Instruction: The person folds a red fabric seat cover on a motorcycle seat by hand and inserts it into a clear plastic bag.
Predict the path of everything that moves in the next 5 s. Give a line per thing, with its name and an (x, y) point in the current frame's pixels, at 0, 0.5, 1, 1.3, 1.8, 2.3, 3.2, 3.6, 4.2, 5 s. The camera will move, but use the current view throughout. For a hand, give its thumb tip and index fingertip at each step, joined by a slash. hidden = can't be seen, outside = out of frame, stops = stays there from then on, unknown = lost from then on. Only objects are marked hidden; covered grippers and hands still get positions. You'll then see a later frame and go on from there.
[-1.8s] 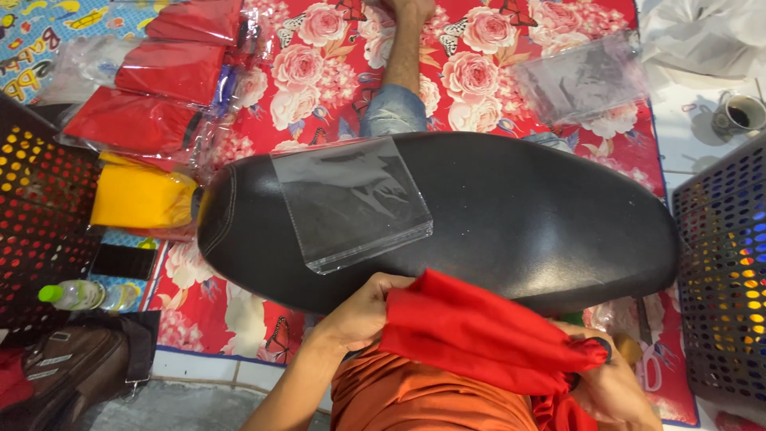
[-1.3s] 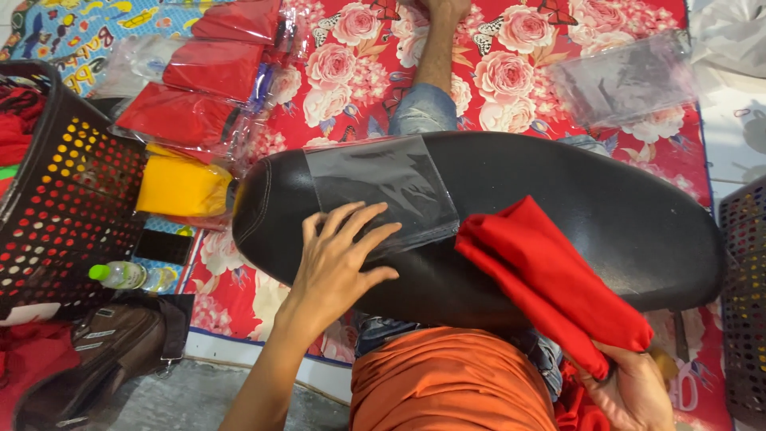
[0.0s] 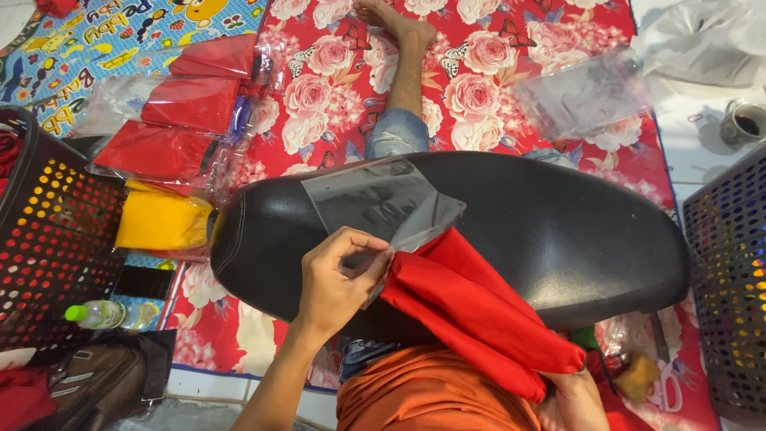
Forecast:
red fabric seat cover: (479, 311) (535, 334) (595, 358) (547, 359) (513, 339) (493, 381) (427, 365) (530, 351) (513, 297) (499, 321)
clear plastic bag: (383, 210) (384, 211) (396, 221) (395, 222) (392, 217) (390, 224) (386, 221) stops
left hand: (388, 253)/(384, 251) (406, 253)/(401, 245) (436, 276)/(436, 275) (431, 287)/(437, 277) (432, 283)/(436, 268) (425, 281)/(435, 273) (417, 263)/(424, 266) (417, 257)/(425, 261) (411, 246)/(412, 246) (425, 246)/(425, 254)

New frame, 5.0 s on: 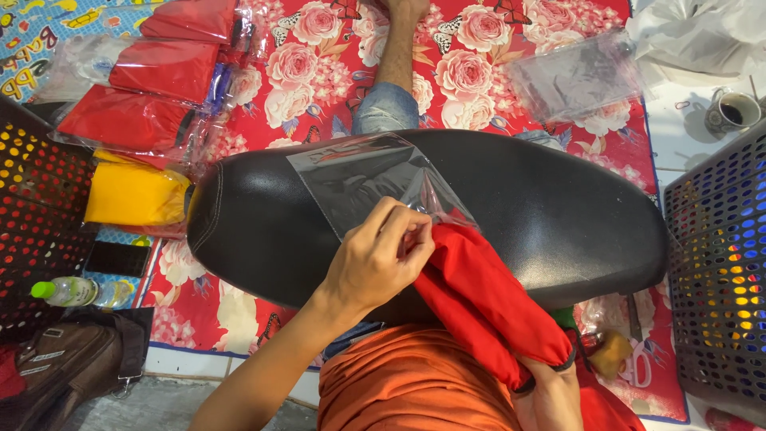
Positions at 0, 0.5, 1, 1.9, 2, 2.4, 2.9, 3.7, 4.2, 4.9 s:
red fabric seat cover: (488, 299) (483, 304) (484, 303) (473, 279) (482, 288) (477, 292) (469, 278) (456, 259) (440, 248) (449, 247)
clear plastic bag: (381, 192) (383, 188) (392, 188) (400, 189) (409, 189) (403, 195) (400, 198) (392, 192) (395, 200) (406, 197)
left hand: (420, 221)/(420, 229) (424, 218)/(425, 219) (438, 225)/(438, 230) (415, 250)/(428, 243) (406, 249)/(420, 241) (423, 269)/(433, 263) (422, 272)/(431, 270) (413, 284)/(419, 276) (423, 280)/(420, 275) (430, 270)/(432, 282)
right hand: (514, 344)/(528, 312) (503, 350)/(522, 309) (498, 344)/(516, 310) (498, 321)/(499, 297) (506, 332)/(513, 305) (499, 341)/(513, 311) (492, 328)/(497, 310) (512, 288)/(500, 274) (496, 272)/(475, 261) (506, 272)/(491, 257)

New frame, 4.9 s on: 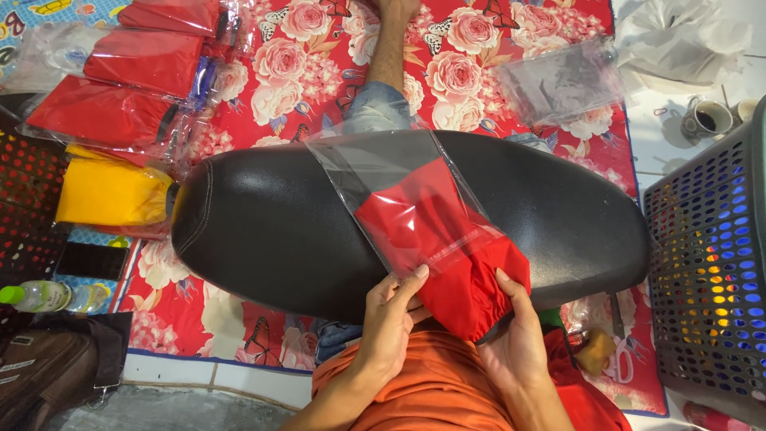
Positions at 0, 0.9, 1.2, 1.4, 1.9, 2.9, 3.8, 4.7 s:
red fabric seat cover: (443, 248) (478, 282) (479, 277) (468, 262) (450, 225) (432, 192) (412, 209) (406, 221)
clear plastic bag: (401, 198) (427, 218) (433, 221) (433, 218) (434, 214) (429, 195) (415, 214) (408, 227)
left hand: (425, 271)/(427, 283) (449, 302)/(463, 313) (477, 329)/(476, 316) (464, 317)/(469, 310) (440, 299)/(444, 309) (463, 277)/(480, 269) (416, 318)/(417, 309) (395, 333)/(400, 322)
right hand: (499, 272)/(484, 257) (536, 314)/(521, 295) (543, 306)/(525, 291) (539, 287)/(517, 274) (512, 258)/(497, 245) (496, 238)/(496, 234) (456, 280)/(467, 254) (461, 334)/(462, 295)

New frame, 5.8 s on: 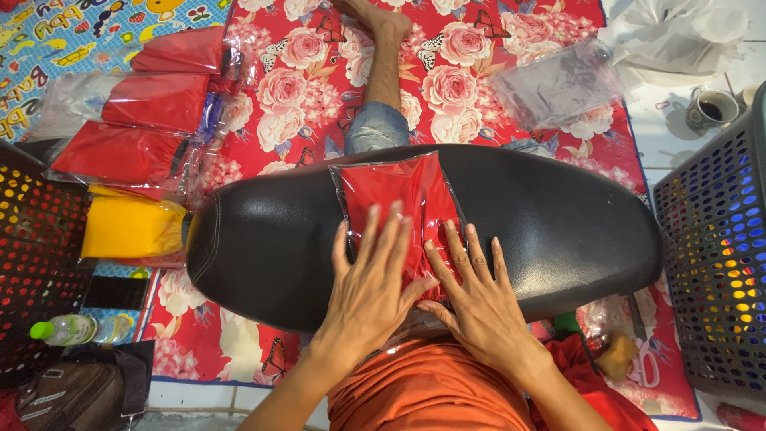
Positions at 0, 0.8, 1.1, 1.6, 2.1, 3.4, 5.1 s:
red fabric seat cover: (405, 233) (401, 236) (400, 236) (402, 238) (410, 239) (405, 232) (354, 225)
clear plastic bag: (407, 239) (407, 243) (405, 243) (407, 244) (414, 245) (407, 242) (362, 235)
left hand: (438, 282)/(414, 219) (438, 265)/(426, 226) (436, 262)/(423, 226) (438, 262)/(422, 224) (403, 222)/(383, 182) (411, 308)/(392, 301) (316, 267)/(317, 271)
right hand: (420, 305)/(426, 245) (389, 243)/(383, 202) (390, 225)/(388, 189) (396, 206)/(396, 178) (407, 206)/(406, 172) (460, 292)/(457, 271) (590, 305)/(579, 280)

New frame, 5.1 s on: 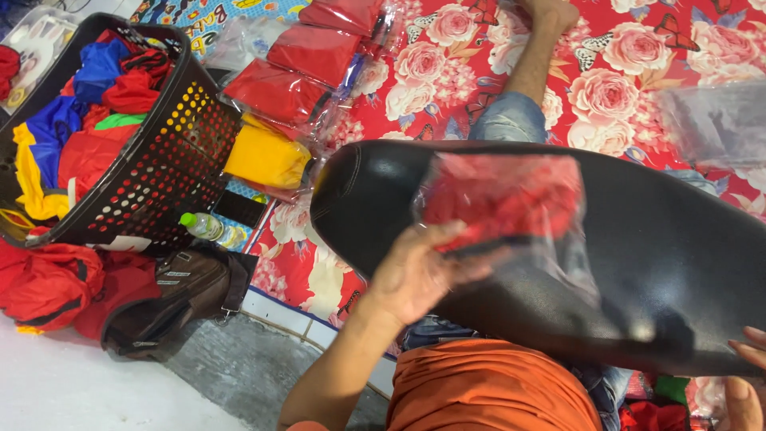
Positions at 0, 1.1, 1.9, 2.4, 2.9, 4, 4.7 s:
red fabric seat cover: (503, 201) (264, 121) (255, 44) (273, 77) (272, 75) (358, 26) (358, 26)
clear plastic bag: (507, 213) (271, 123) (260, 41) (280, 75) (282, 74) (379, 16) (379, 16)
left hand: (452, 230)/(451, 235) (286, 137)/(265, 120) (267, 51)/(261, 57) (290, 82)/(289, 91) (294, 80)/(266, 87) outside (596, 152)/(582, 154)
right hand: (735, 375)/(723, 343) (634, 265)/(649, 252) (668, 201)/(667, 220) unknown

